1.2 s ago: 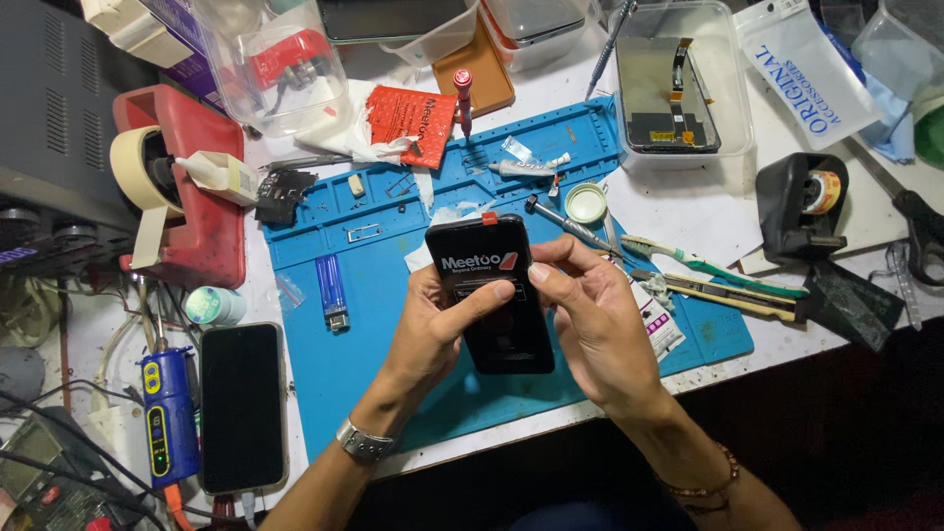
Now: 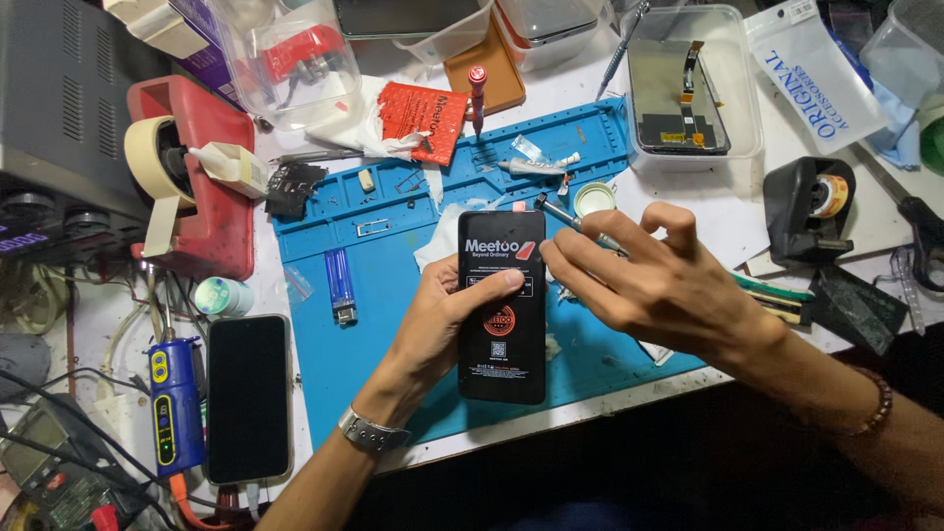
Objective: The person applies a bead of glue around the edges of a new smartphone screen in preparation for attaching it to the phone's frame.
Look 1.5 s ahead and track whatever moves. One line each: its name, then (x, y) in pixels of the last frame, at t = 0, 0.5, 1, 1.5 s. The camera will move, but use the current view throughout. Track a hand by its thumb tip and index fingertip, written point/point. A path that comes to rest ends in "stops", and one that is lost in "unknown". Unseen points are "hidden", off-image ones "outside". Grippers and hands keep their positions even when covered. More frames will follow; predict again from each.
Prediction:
right hand: (566, 246)/(556, 244) (561, 252)/(561, 247) (602, 250)/(558, 250) (570, 262)/(576, 264)

